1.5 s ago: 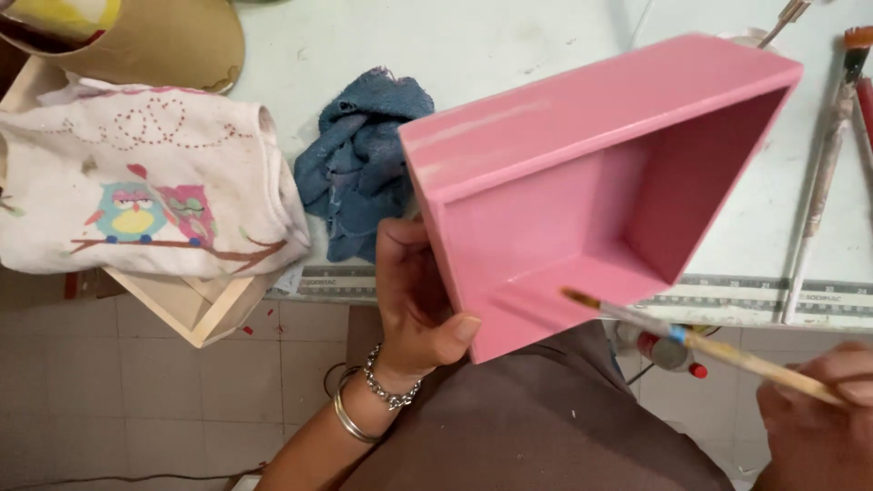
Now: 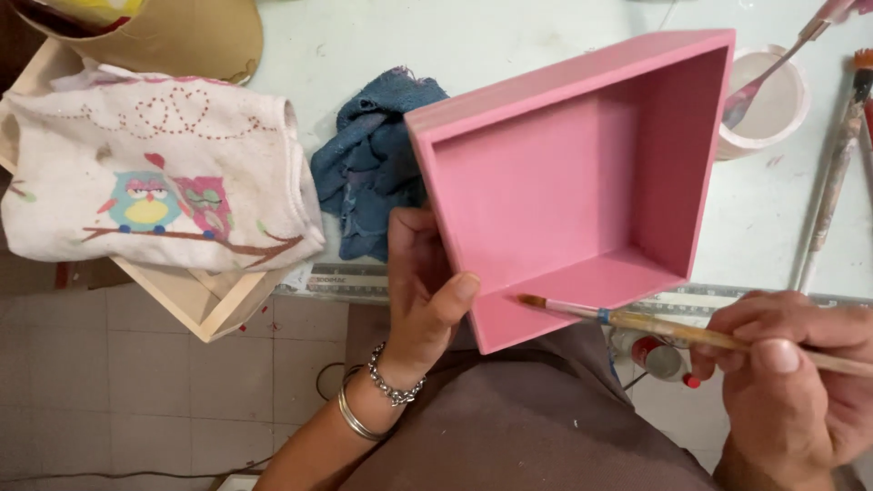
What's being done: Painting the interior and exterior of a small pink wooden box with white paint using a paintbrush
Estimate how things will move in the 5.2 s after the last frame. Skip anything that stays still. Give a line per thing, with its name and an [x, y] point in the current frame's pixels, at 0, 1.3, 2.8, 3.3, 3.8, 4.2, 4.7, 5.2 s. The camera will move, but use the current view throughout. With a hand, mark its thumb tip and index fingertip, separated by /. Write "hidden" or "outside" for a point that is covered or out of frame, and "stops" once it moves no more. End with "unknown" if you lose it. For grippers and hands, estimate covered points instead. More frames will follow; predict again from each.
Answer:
pink wooden box: [566, 188] [586, 224] [579, 221] [579, 221] [578, 219] [573, 222] [512, 220] [587, 191]
wooden paintbrush with blue band: [696, 334] [676, 320] [665, 326] [668, 323] [658, 327] [717, 333] outside [776, 348]
left hand: [468, 281]/[444, 231] [461, 311]/[436, 247] [460, 305]/[436, 245] [458, 302]/[436, 244] [457, 302]/[436, 244] [460, 301]/[438, 245] [450, 343]/[386, 246] [492, 366]/[426, 254]
right hand: [773, 345]/[754, 336] [745, 311]/[734, 316] [713, 313]/[705, 320] [724, 312]/[717, 318] [705, 316]/[698, 322] [817, 358]/[822, 358] outside [820, 411]/[842, 378]

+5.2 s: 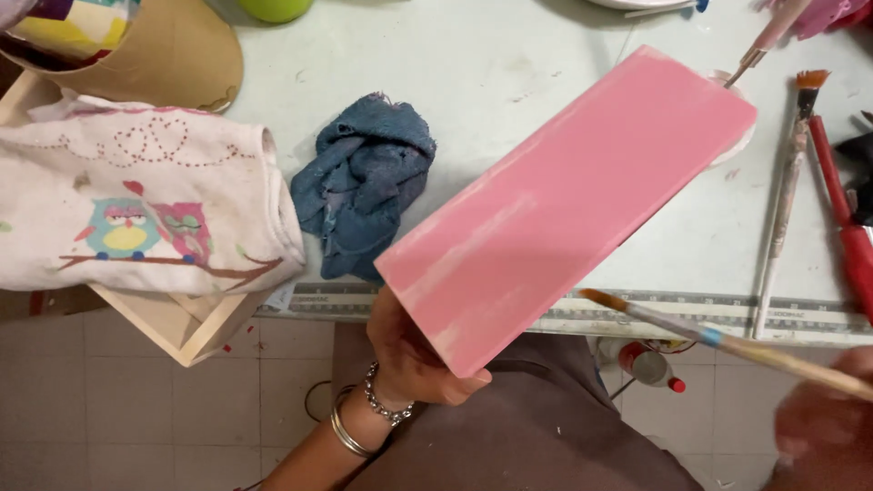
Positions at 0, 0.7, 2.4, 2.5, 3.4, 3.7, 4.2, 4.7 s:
pink wooden box: [562, 207] [570, 223] [503, 206] [511, 201] [532, 216] [520, 170] [569, 205] [572, 194]
wooden paintbrush with blue band: [750, 352] [631, 372] [846, 281] [848, 238] [819, 191] [725, 307] [727, 272] [683, 247]
left hand: [478, 379]/[411, 271] [408, 281]/[474, 278] [475, 368]/[435, 290] [486, 380]/[411, 274] [461, 383]/[416, 268] [483, 364]/[415, 248] [504, 382]/[437, 268] [508, 377]/[449, 258]
right hand: [794, 411]/[812, 379] [638, 384]/[629, 365] outside outside outside/[852, 244] [806, 356]/[785, 336] [760, 279]/[748, 273] [689, 254]/[678, 250]

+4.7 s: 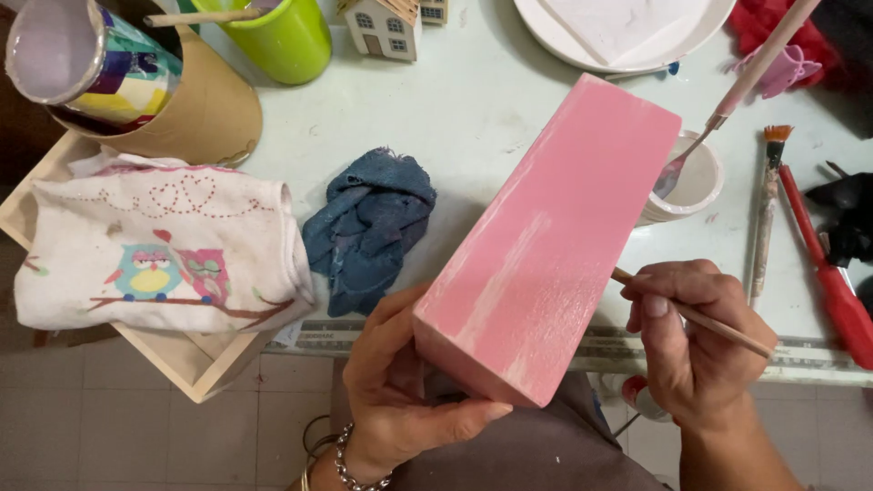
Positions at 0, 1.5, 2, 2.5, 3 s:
pink wooden box: [548, 243] [468, 245] [480, 245] [498, 277] [529, 308]
wooden paintbrush with blue band: [652, 289] [769, 222] [764, 214] [674, 340] [680, 353]
left hand: [494, 411]/[440, 300] [462, 405]/[391, 291] [469, 408]/[403, 298] [425, 382]/[405, 308] [434, 398]/[412, 339]
right hand: [657, 296]/[649, 291] [793, 218]/[782, 220] [783, 207]/[771, 206] [707, 353]/[692, 339] [691, 355]/[675, 343]

